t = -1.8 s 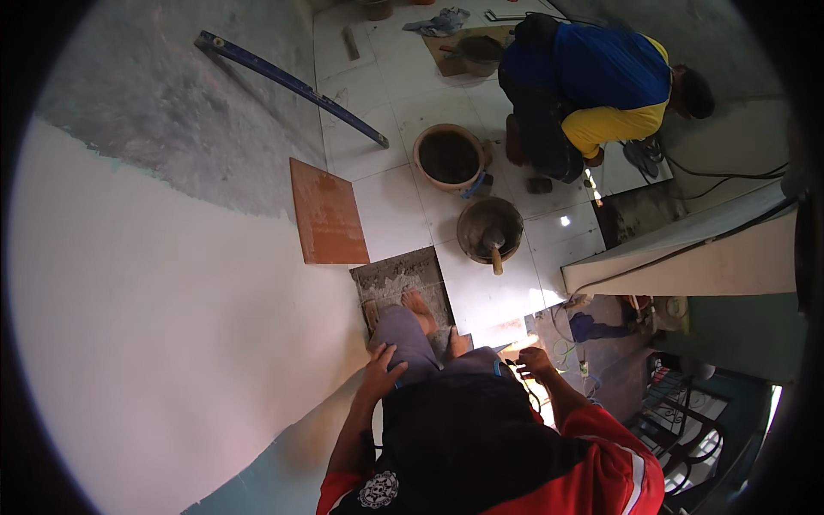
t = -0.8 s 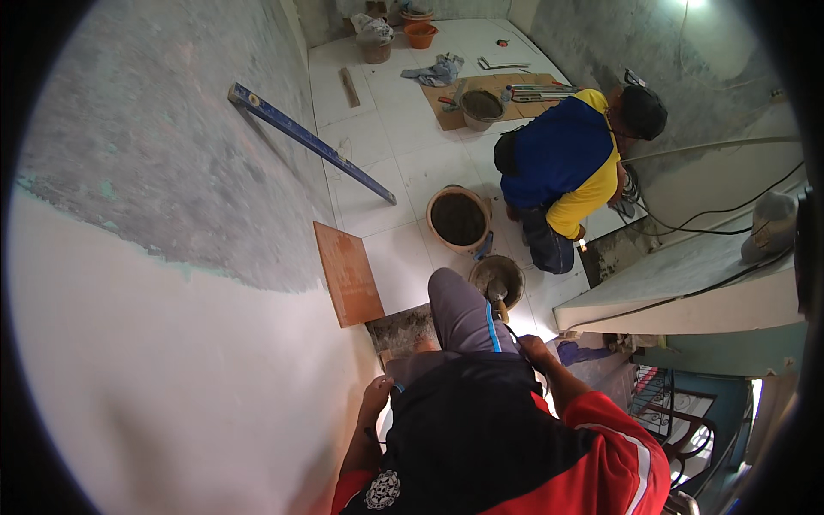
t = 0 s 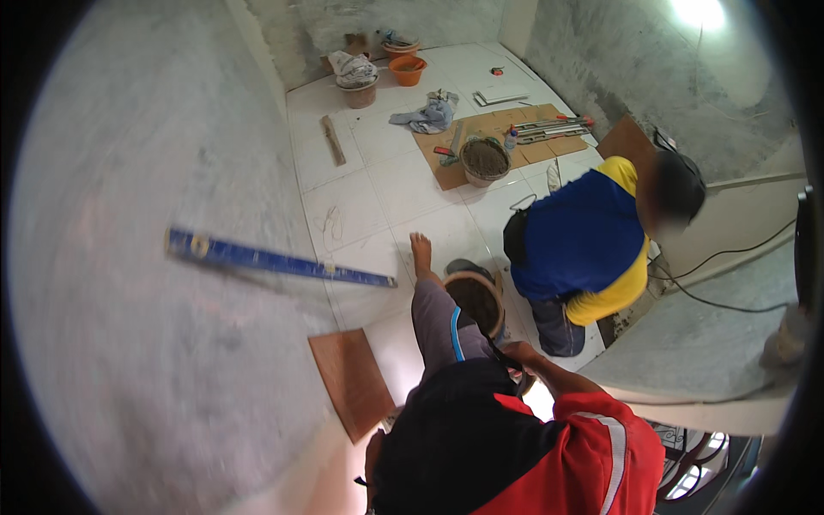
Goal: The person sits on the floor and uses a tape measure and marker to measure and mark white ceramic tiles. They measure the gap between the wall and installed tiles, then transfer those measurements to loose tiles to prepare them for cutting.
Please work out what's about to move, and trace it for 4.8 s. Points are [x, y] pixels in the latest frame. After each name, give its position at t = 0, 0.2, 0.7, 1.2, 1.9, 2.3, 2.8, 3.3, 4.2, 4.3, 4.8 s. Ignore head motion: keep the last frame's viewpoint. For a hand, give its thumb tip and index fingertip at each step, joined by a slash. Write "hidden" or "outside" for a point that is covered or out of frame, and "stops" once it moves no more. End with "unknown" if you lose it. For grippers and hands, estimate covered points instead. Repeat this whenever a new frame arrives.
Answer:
left hand: [395, 433]/[393, 428] [391, 392]/[392, 392] [334, 253]/[336, 271] [326, 175]/[327, 176] [385, 86]/[380, 96] [363, 113]/[358, 126] [383, 100]/[377, 113] [385, 94]/[380, 109] [362, 108]/[357, 113] [359, 115]/[356, 114] [366, 126]/[362, 112]
right hand: [502, 355]/[503, 360] [492, 268]/[492, 268] [473, 61]/[480, 57] [475, 235]/[473, 241] [472, 176]/[471, 185] [478, 168]/[477, 177] [478, 172]/[478, 181] [471, 180]/[471, 187] [397, 137]/[404, 158] [387, 131]/[398, 152] [387, 142]/[401, 167]

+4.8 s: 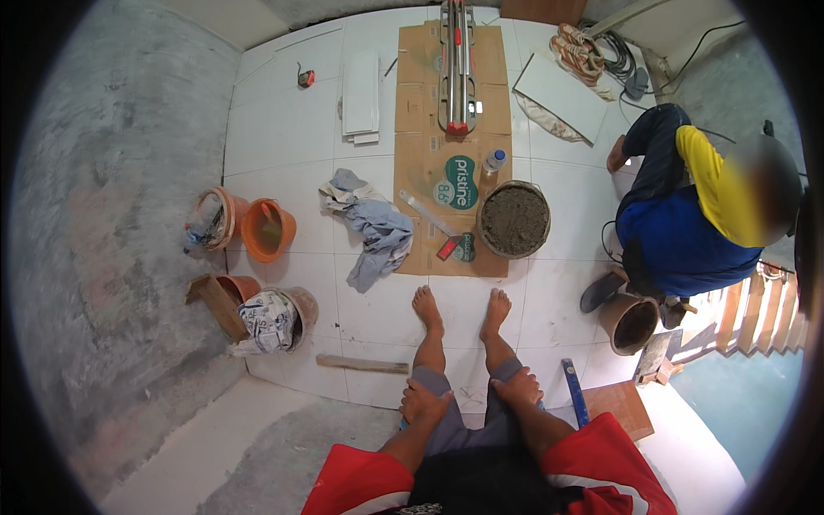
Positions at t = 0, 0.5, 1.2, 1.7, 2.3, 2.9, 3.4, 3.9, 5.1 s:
left hand: [450, 395]/[407, 383] [447, 391]/[408, 380] [446, 388]/[409, 380] [447, 389]/[408, 380] [446, 387]/[410, 378] [441, 385]/[404, 378] [442, 384]/[407, 377] [443, 384]/[406, 377] [445, 373]/[412, 367]

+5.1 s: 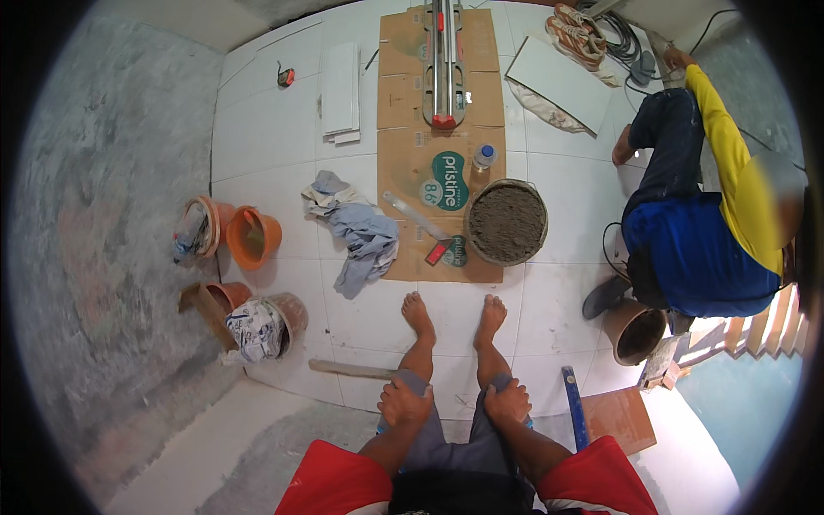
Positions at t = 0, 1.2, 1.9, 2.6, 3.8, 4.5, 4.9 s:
blue-grey crumpled cloth: [360, 229] [360, 229] [360, 229] [351, 221] [316, 272] stops
left hand: [428, 390]/[394, 382] [366, 367]/[342, 355] [353, 375]/[337, 361] [379, 256]/[376, 220] [335, 353]/[316, 320] [275, 291]/[272, 263] [267, 246]/[258, 221]
right hand: [492, 389]/[515, 385] [441, 391]/[461, 380] [368, 426]/[390, 403] [374, 394]/[408, 368] [374, 369]/[406, 346] [310, 282]/[335, 289] [308, 239]/[327, 220]

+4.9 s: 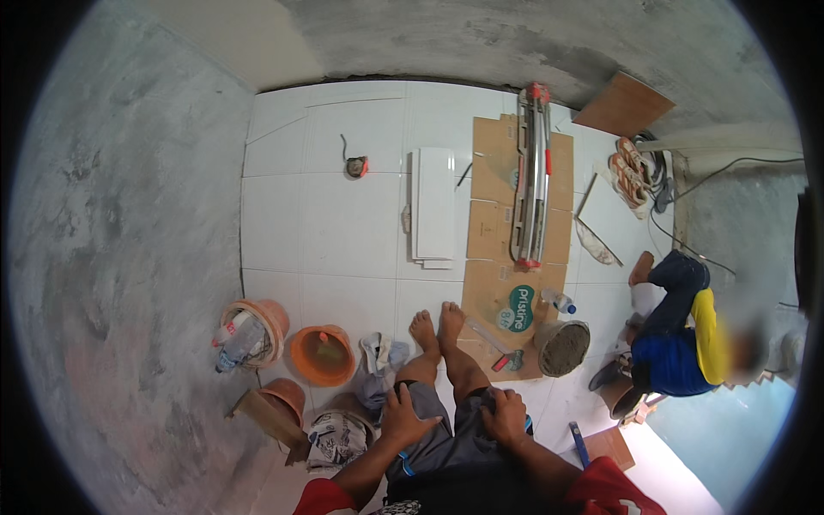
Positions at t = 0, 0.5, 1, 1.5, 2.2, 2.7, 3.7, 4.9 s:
left hand: [439, 420]/[400, 385] [405, 350]/[364, 321] [393, 287]/[357, 266] [393, 256]/[365, 244] [372, 231]/[357, 226] [339, 189]/[322, 196] stops
right hand: [482, 413]/[494, 396] [474, 328]/[495, 294] [471, 260]/[492, 238] [476, 237]/[489, 227] [474, 236]/[487, 227] [461, 195]/[462, 185] [380, 106]/[377, 97] [369, 112]/[374, 119]

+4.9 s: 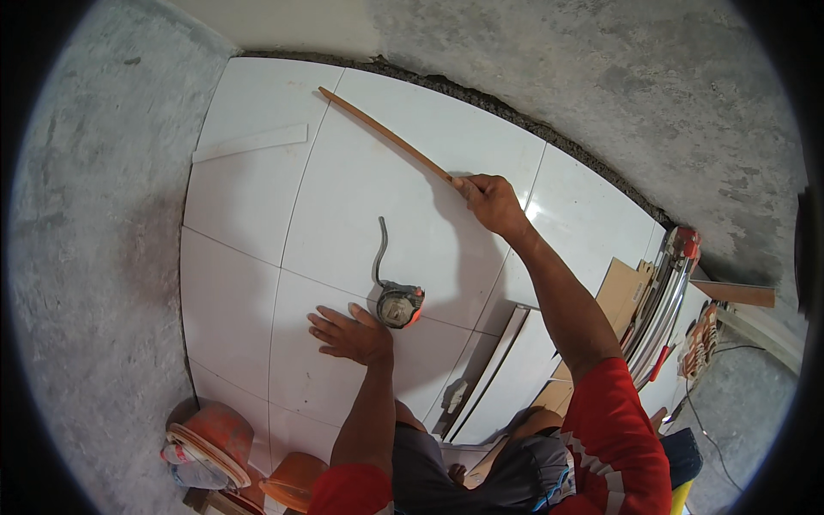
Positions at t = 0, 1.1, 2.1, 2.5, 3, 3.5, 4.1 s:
long narrow white tile strip: [402, 144] [396, 190] [432, 213] [448, 230] [448, 239] [490, 340] [584, 441]
right hand: [454, 180]/[456, 191] [426, 264]/[433, 240] [447, 297]/[455, 282] [457, 312]/[470, 299] [454, 319]/[469, 290] [485, 417]/[507, 390] [548, 477]/[560, 464]

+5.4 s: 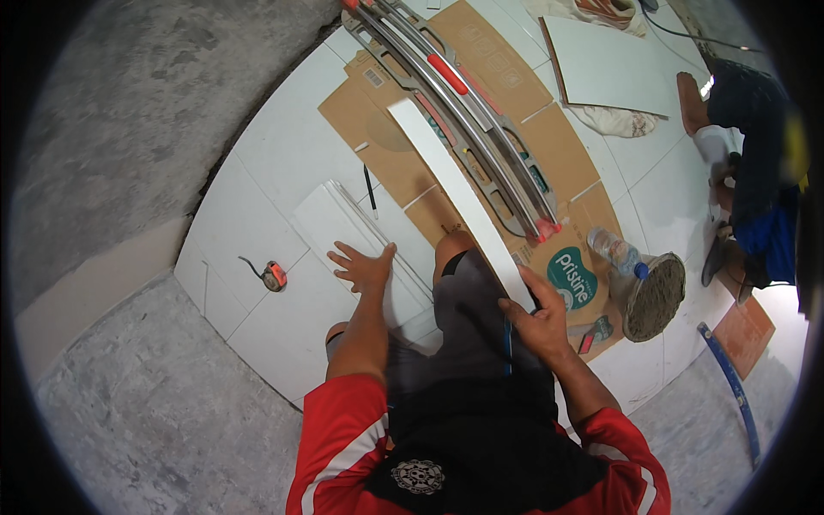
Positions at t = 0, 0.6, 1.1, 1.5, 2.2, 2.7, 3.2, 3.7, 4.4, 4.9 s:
long narrow white tile strip: [465, 201] [478, 280] [539, 281] [539, 282] [531, 259] [516, 233] [509, 235] [502, 236] [533, 263] [533, 263]
left hand: [391, 250]/[336, 246] [357, 335]/[349, 333] [354, 337]/[348, 334] [354, 336]/[347, 332] [366, 349]/[345, 340] [370, 360]/[351, 354] [339, 380]/[320, 373] [310, 349]/[285, 322] [355, 319]/[337, 282] [373, 341]/[360, 305]
right hand: [502, 304]/[514, 266] [497, 307]/[471, 307] [543, 332]/[553, 313] [548, 329]/[559, 319] [548, 301]/[558, 288] [513, 242]/[516, 227] [518, 261]/[518, 243] [502, 261]/[505, 238] [440, 294]/[461, 251] [446, 287]/[466, 243]

